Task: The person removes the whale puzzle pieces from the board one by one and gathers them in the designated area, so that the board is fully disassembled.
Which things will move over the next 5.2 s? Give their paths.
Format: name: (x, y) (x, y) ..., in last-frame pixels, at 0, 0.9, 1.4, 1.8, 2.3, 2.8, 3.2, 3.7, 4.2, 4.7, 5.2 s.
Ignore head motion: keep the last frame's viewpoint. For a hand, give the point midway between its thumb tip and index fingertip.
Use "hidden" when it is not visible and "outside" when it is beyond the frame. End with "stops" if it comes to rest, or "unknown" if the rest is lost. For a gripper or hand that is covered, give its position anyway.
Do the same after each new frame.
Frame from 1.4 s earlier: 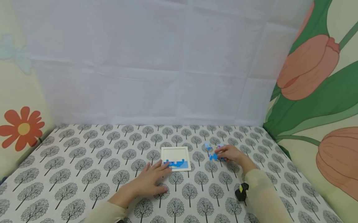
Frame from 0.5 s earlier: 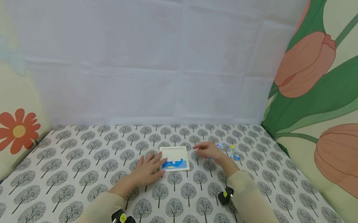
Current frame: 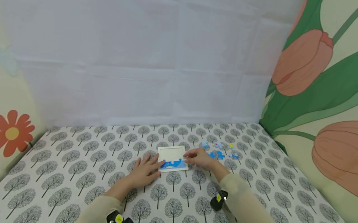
light blue corner puzzle piece: (181, 164) (182, 164) (181, 164) (182, 164) (182, 164) (182, 164) (183, 163) (182, 163) (181, 161) (195, 157) (214, 155)
right hand: (172, 158) (172, 163) (171, 163) (172, 163) (172, 164) (172, 163) (171, 163) (172, 162) (172, 158) (185, 154) (203, 152)

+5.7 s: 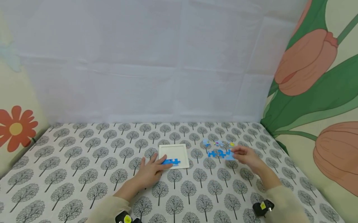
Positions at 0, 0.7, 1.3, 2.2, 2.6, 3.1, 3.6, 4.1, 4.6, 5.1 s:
light blue corner puzzle piece: (229, 155) (242, 160) (241, 166) stops
right hand: (219, 152) (230, 157) (229, 161) (226, 156) (210, 150) (176, 154) (165, 158) stops

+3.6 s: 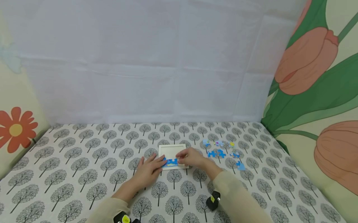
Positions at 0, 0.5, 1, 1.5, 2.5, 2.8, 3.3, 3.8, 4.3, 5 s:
blue and white edge puzzle piece: (174, 162) (174, 163) (174, 163) (174, 162) (190, 156) (199, 154) (214, 154) (224, 158) (227, 162) (228, 164)
right hand: (165, 158) (164, 162) (164, 162) (165, 159) (182, 152) (190, 151) (206, 151) (215, 154) (217, 158) (218, 160)

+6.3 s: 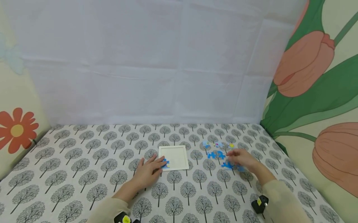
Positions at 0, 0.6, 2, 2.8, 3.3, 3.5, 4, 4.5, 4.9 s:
blue corner puzzle piece with yellow spot: (166, 164) (166, 164) (166, 164) (166, 164) (165, 163) (165, 163) (167, 162) (176, 158) (187, 156)
right hand: (215, 155) (195, 149) (158, 161) (157, 161) (157, 160) (156, 160) (158, 158) (167, 155) (178, 153)

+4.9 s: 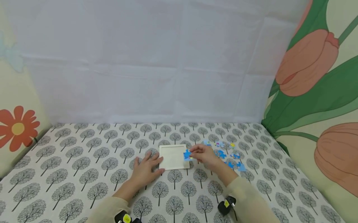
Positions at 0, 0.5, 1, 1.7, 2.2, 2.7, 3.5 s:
blue corner puzzle piece with yellow spot: (187, 155) (203, 154) (212, 157) (214, 161) stops
right hand: (179, 152) (193, 151) (202, 154) (205, 158) stops

